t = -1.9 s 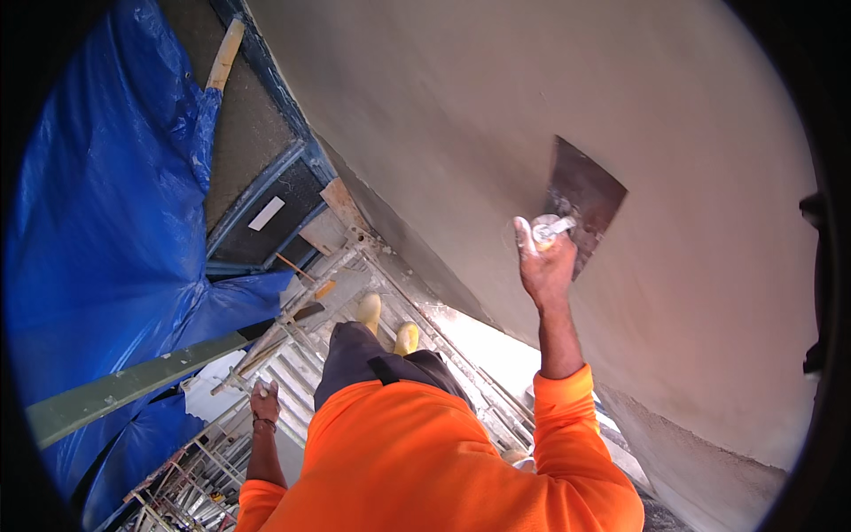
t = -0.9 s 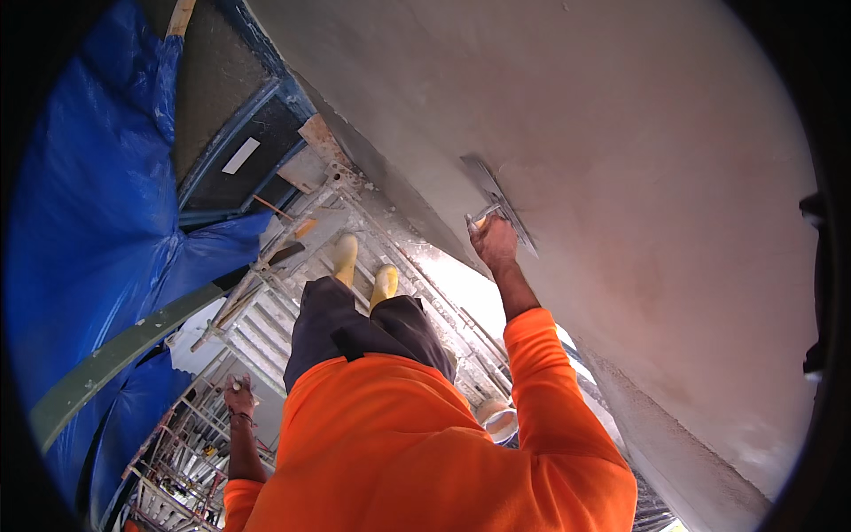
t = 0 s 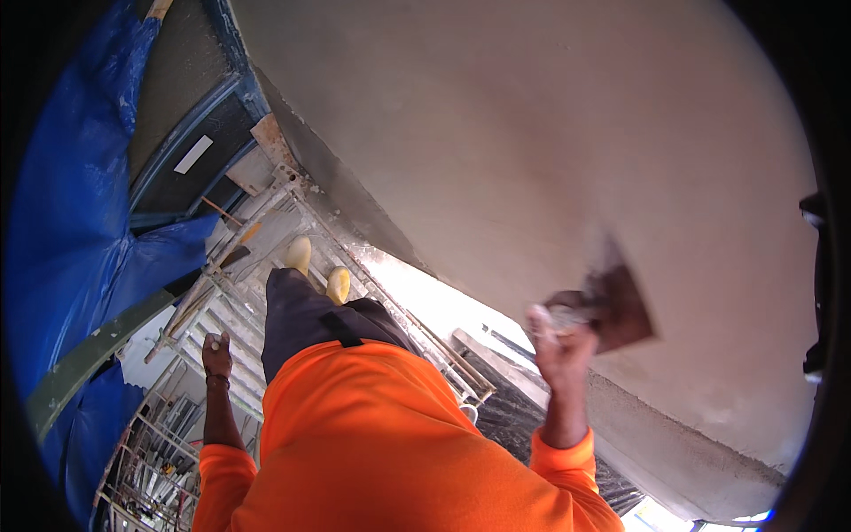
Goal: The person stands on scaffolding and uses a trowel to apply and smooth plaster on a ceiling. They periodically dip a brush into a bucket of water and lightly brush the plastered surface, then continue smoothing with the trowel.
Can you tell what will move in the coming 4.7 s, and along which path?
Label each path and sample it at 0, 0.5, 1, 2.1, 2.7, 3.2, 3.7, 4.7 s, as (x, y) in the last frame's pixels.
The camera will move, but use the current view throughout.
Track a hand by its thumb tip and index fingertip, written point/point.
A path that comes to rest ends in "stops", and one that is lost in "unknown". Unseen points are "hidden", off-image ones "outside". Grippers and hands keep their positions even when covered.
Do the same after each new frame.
steel plastering trowel: (609, 306) (402, 202) (434, 164) (495, 284) (459, 228) (560, 261) (731, 412) (402, 142)
wide brush with yellow handle: (215, 342) (203, 410) (190, 379) (197, 330) (183, 394) (205, 320) (211, 295) (198, 381)
left hand: (225, 333)/(221, 344) (210, 409)/(209, 418) (199, 370)/(197, 375) (208, 321)/(199, 317) (188, 383)/(186, 388) (215, 310)/(211, 311) (225, 290)/(210, 285) (206, 368)/(203, 378)
right hand: (520, 304)/(537, 309) (382, 218)/(396, 215) (398, 181)/(418, 189) (463, 293)/(481, 296) (440, 244)/(450, 242) (522, 274)/(536, 285) (696, 402)/(690, 403) (370, 159)/(390, 158)

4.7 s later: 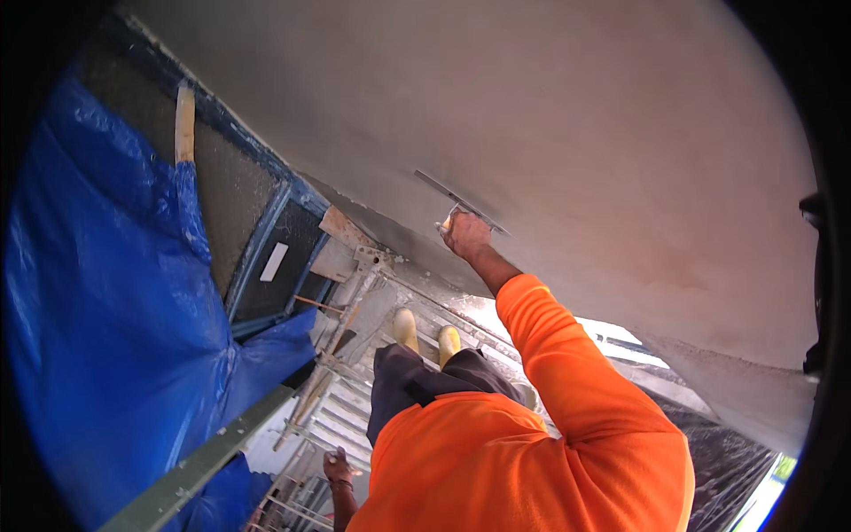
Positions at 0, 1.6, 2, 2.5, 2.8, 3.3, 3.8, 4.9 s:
steel plastering trowel: (459, 203) (601, 353) (584, 353) (561, 353) (524, 383) (501, 461) (512, 447) (518, 446)
wide brush with yellow handle: (332, 458) (342, 348) (342, 357) (324, 360) (308, 382) (329, 343) (394, 359) (403, 373)
left hand: (339, 445)/(337, 454) (352, 343)/(344, 351) (352, 350)/(345, 352) (333, 357)/(330, 359) (316, 380)/(313, 383) (333, 347)/(328, 347) (397, 362)/(389, 358) (407, 381)/(400, 374)
right hand: (438, 229)/(454, 221) (582, 376)/(594, 375) (526, 410)/(531, 414) (540, 365)/(547, 369) (508, 397)/(518, 397) (491, 466)/(497, 474) (500, 453)/(503, 456) (507, 450)/(508, 454)

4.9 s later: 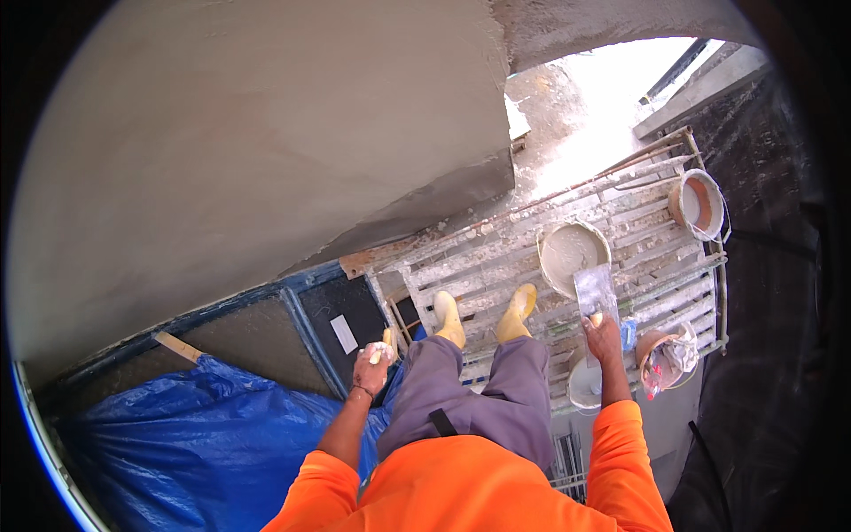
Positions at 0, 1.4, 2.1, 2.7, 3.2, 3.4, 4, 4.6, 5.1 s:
steel plastering trowel: (597, 303) (549, 241) (534, 300) (569, 402) (525, 417) (509, 418) (513, 408) (556, 340) (455, 294)
wide brush with yellow handle: (384, 347) (377, 380) (349, 357) (398, 298) (561, 359) (597, 364) (589, 371) (436, 257) (354, 271)
left hand: (390, 351)/(388, 349) (383, 374)/(381, 375) (353, 354)/(351, 352) (369, 298)/(381, 291) (559, 355)/(560, 350) (594, 371)/(593, 364) (587, 362)/(587, 361) (428, 262)/(431, 255) (349, 289)/(350, 280)
right hand: (584, 320)/(598, 320) (538, 265)/(564, 251) (525, 324)/(553, 308) (553, 408)/(564, 413) (513, 416)/(512, 425) (500, 416)/(497, 424) (503, 408)/(503, 416) (546, 355)/(559, 350) (445, 310)/(464, 306)

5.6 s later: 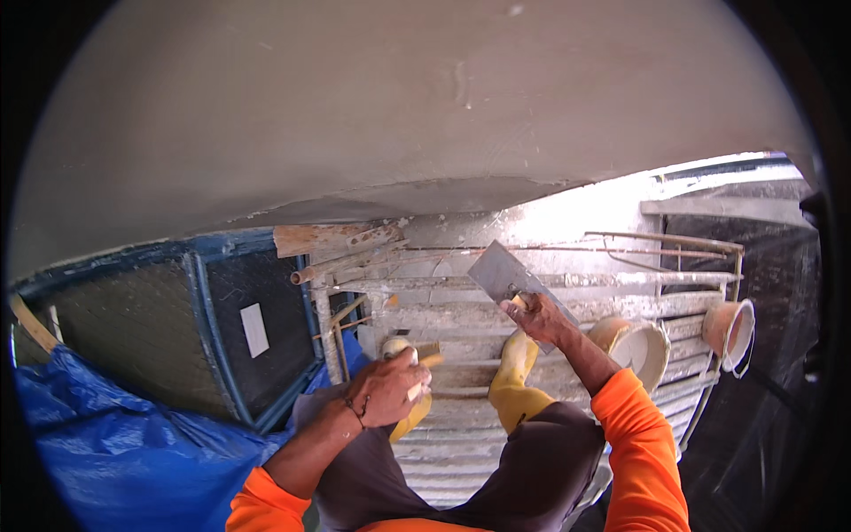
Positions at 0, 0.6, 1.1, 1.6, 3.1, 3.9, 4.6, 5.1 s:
steel plastering trowel: (516, 289) (474, 224) (493, 229) (432, 196) (570, 58) (391, 171) (436, 177) (328, 161)
wide brush with yellow handle: (423, 359) (402, 335) (417, 333) (388, 317) (406, 302) (400, 309) (399, 305) (394, 303)
left hand: (426, 387)/(425, 375) (397, 359)/(398, 350) (416, 367)/(420, 354) (413, 355)/(414, 348) (432, 340)/(434, 335) (431, 341)/(431, 335) (428, 338)/(428, 332) (431, 331)/(429, 329)
right hand: (502, 303)/(514, 308) (476, 252)/(485, 238) (481, 260)/(495, 243) (430, 217)/(439, 199) (545, 110)/(571, 100) (394, 206)/(406, 188) (438, 204)/(444, 186) (333, 206)/(346, 189)

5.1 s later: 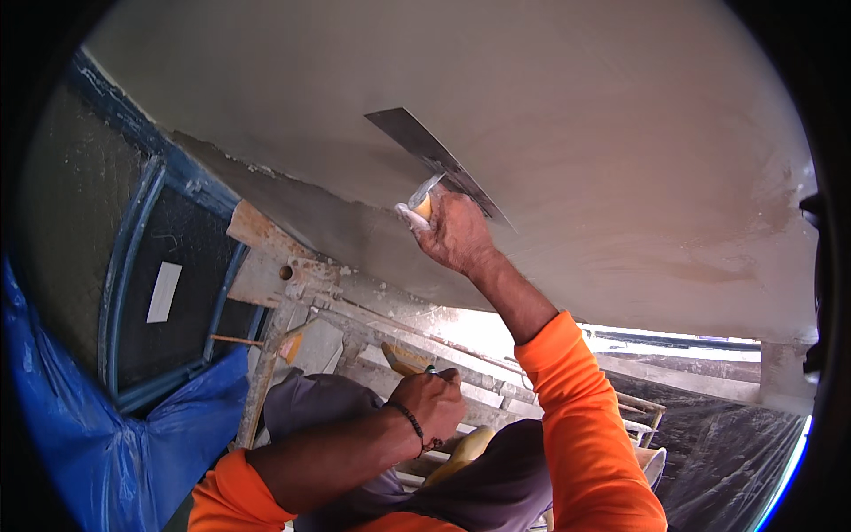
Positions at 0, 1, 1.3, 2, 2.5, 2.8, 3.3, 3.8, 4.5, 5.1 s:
steel plastering trowel: (439, 169) (469, 230) (453, 184) (471, 277) (495, 230) (570, 175) (793, 256) (519, 313) (515, 273) (618, 240)
wide brush with yellow handle: (407, 360) (411, 368) (400, 361) (396, 365) (405, 362) (408, 362) (407, 366) (410, 372) (415, 373) (429, 369)
left hand: (445, 409)/(438, 406) (449, 412)/(442, 403) (444, 407)/(438, 400) (430, 414)/(427, 406) (436, 408)/(431, 406) (438, 405)/(433, 402) (431, 412)/(430, 408) (424, 419)/(428, 414) (425, 416)/(421, 416) (432, 410)/(436, 405)
right hand: (409, 217)/(429, 210) (438, 282)/(456, 270) (432, 235)/(449, 223) (457, 300)/(470, 285) (477, 269)/(493, 255) (529, 235)/(546, 232) (768, 281)/(754, 278) (507, 332)/(518, 324) (508, 296)/(514, 290) (590, 280)/(600, 280)

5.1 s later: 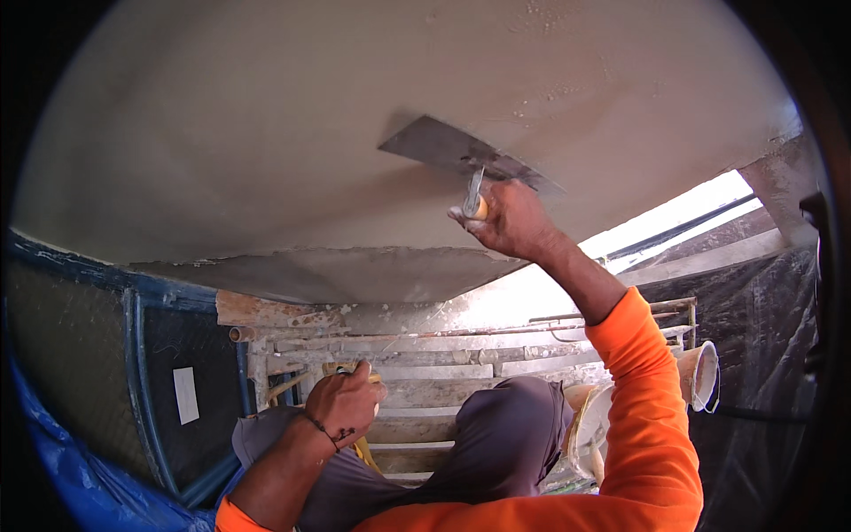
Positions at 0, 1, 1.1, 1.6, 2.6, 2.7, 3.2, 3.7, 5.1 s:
steel plastering trowel: (471, 160) (391, 239) (313, 225) (229, 186) (301, 226) (280, 218) (239, 155) (245, 162) (319, 242)
wide brush with yellow handle: (351, 368) (351, 377) (347, 380) (332, 378) stops
left hand: (367, 404)/(375, 399) (392, 407)/(391, 401) (392, 407)/(392, 402) (381, 407)/(380, 402) (373, 406)/(372, 397) (372, 403)/(370, 396) stops
right hand: (459, 217)/(480, 210) (392, 294)/(409, 276) (309, 284)/(326, 263) (224, 234)/(250, 218) (303, 262)/(312, 245) (285, 257)/(295, 239) (235, 218)/(254, 199) (230, 235)/(252, 226) (308, 283)/(326, 266)

